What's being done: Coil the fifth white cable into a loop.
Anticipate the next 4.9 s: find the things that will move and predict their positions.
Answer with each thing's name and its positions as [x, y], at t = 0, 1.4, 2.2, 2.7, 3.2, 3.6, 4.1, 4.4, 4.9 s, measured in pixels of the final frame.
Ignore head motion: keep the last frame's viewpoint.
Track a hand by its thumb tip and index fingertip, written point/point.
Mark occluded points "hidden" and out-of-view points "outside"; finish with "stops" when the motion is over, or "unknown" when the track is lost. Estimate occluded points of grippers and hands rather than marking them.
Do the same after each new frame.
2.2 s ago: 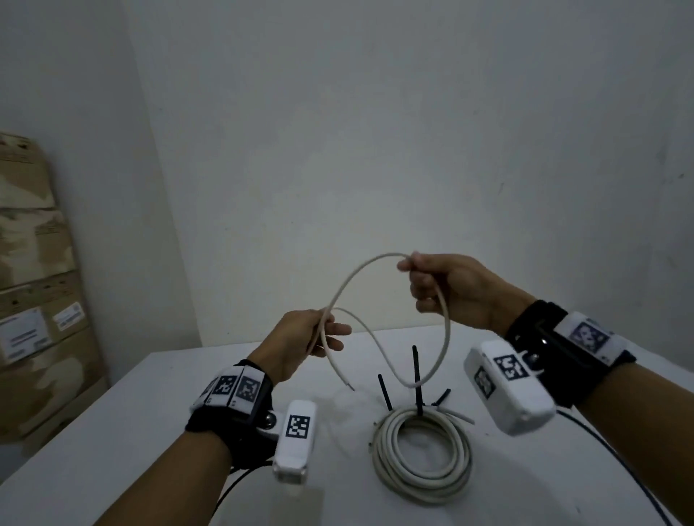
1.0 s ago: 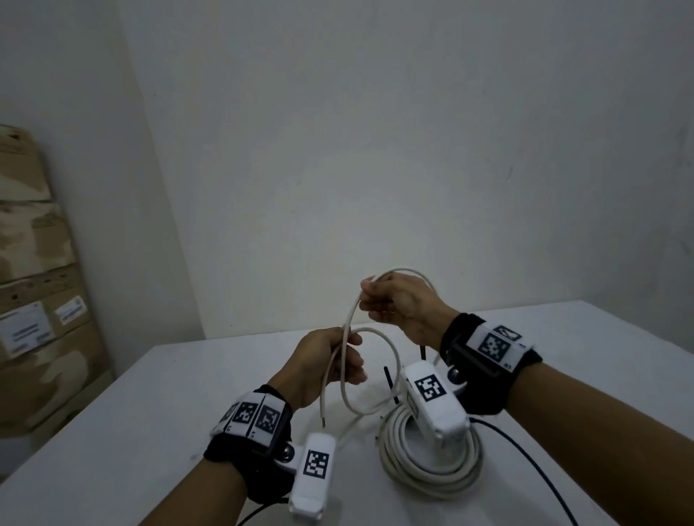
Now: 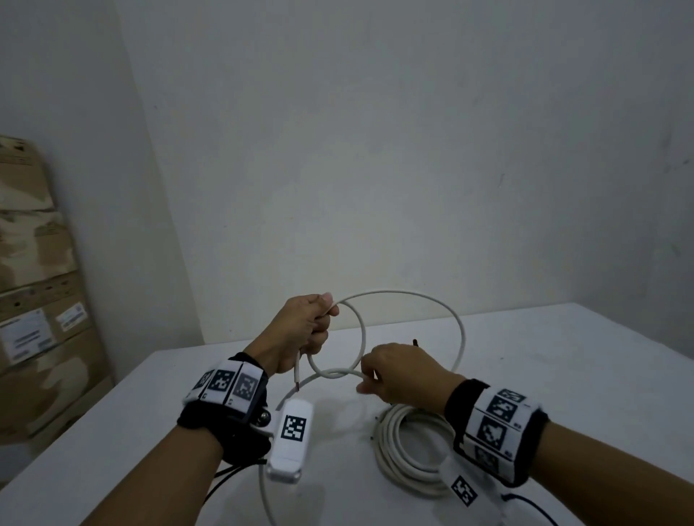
white cable: [374, 336] [379, 339] [385, 334] [384, 343] [360, 290] [372, 290] [386, 336] [376, 364] [403, 376]
left hand: [328, 291]/[334, 312] [368, 286]/[379, 309] [366, 273]/[382, 307] [370, 285]/[381, 316] [316, 248]/[325, 267] [335, 245]/[348, 273] [394, 283]/[387, 309] [395, 295]/[392, 330] [388, 317]/[398, 338]
right hand: [354, 381]/[367, 371] [412, 309]/[409, 315] [408, 286]/[403, 310] [405, 295]/[391, 307] [431, 356]/[421, 341] [423, 379]/[396, 352] [390, 370]/[390, 352] [402, 356]/[398, 357] [381, 339]/[397, 326]

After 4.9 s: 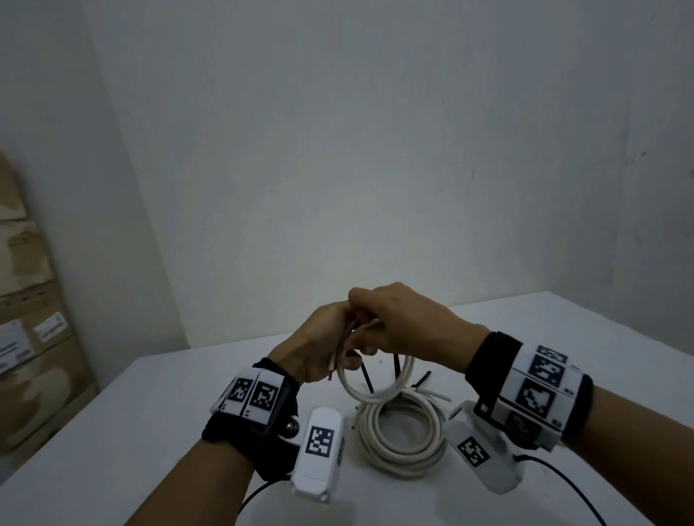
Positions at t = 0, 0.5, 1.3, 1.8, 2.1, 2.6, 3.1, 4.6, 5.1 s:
white cable: [374, 363] [373, 364] [338, 289] [356, 310] [345, 312] [369, 324] [352, 316] [356, 323] [347, 318]
left hand: [360, 310]/[368, 328] [363, 295]/[373, 332] [298, 247]/[299, 267] [321, 259]/[327, 285] [310, 262]/[316, 287] [354, 281]/[364, 318] [351, 267]/[347, 301] [341, 278]/[343, 283] [327, 272]/[338, 271]
right hand: [352, 330]/[366, 317] [386, 299]/[387, 305] [414, 384]/[387, 367] [370, 374]/[387, 379] [395, 354]/[396, 353] [342, 360]/[355, 364] [336, 316]/[357, 330] [371, 273]/[354, 268] [390, 276]/[357, 293]

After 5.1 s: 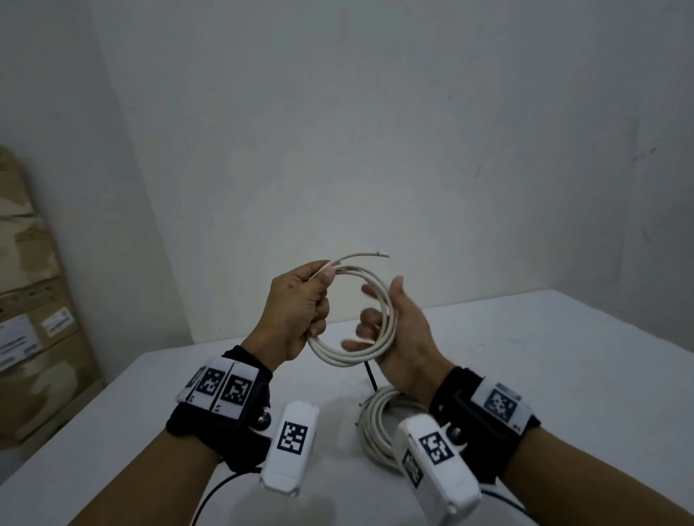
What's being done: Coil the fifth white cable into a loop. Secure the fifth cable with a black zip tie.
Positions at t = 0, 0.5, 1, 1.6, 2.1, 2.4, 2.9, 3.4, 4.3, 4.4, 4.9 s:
white cable: [351, 314] [349, 335] [344, 346] [350, 342] [341, 356] [299, 370] [159, 422] [137, 427] [257, 385] [255, 389] [272, 399]
black zip tie: hidden hidden hidden hidden hidden [228, 450] [228, 450] [235, 452] [254, 344] [253, 350] [249, 353]
left hand: [331, 269]/[342, 268] [331, 292]/[343, 292] [319, 296]/[324, 307] [316, 331]/[316, 310] [307, 319]/[322, 323] [277, 313]/[276, 327] [147, 363]/[117, 376] [123, 369]/[88, 389] [236, 340]/[231, 352] [237, 342]/[250, 344] [247, 350]/[255, 339]
right hand: [395, 273]/[362, 290] [374, 266]/[377, 238] [345, 285]/[337, 301] [352, 284]/[346, 293] [338, 299]/[333, 307] [294, 311]/[289, 321] [231, 418]/[225, 414] [247, 444]/[253, 438] [264, 361]/[246, 362] [262, 362]/[245, 363] [255, 366]/[239, 372]

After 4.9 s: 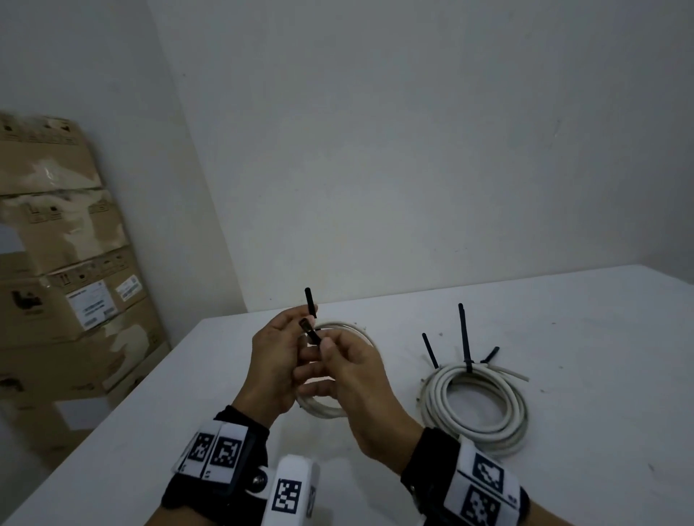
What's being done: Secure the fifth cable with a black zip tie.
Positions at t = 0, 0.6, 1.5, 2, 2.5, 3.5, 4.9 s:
white cable: [336, 370] [334, 380] [332, 386] [336, 388] [353, 406] [380, 428] [376, 407]
black zip tie: [311, 323] [325, 319] [327, 326] [332, 333] [337, 357] [357, 342] [354, 316]
left hand: [309, 320]/[317, 309] [320, 322]/[324, 325] [318, 328]/[323, 332] [327, 331]/[333, 337] [326, 341]/[336, 339] [353, 365]/[371, 378] [360, 326]/[374, 346]
right hand: [321, 336]/[306, 342] [331, 312]/[328, 333] [333, 323]/[327, 342] [336, 333]/[334, 351] [333, 329]/[336, 334] [356, 294]/[357, 300] [368, 282]/[364, 283]

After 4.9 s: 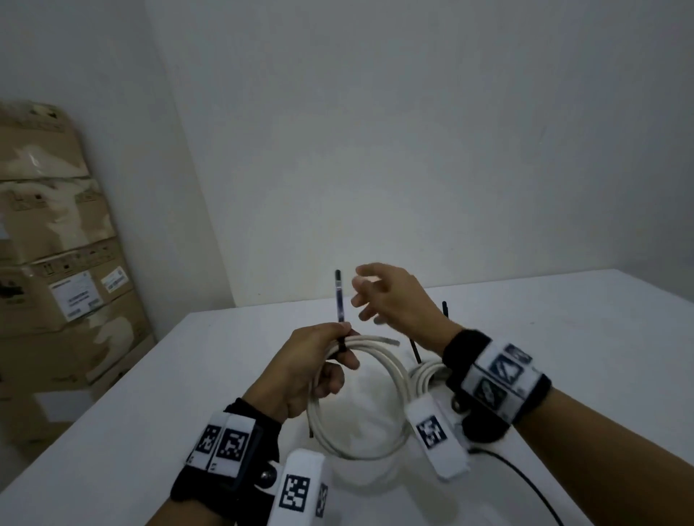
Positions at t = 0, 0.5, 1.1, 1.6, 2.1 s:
white cable: [359, 398] [369, 339] [419, 354] [454, 382] [451, 383]
black zip tie: [340, 310] [363, 259] [407, 291] [445, 324] [445, 323]
left hand: [345, 320]/[359, 339] [333, 309]/[346, 330] [380, 349]/[383, 349] [422, 373]/[419, 373] [408, 341]/[400, 357]
right hand: [354, 278]/[351, 279] [390, 302]/[385, 315] [443, 325]/[433, 329] [476, 360]/[472, 364] [472, 343]/[478, 339]

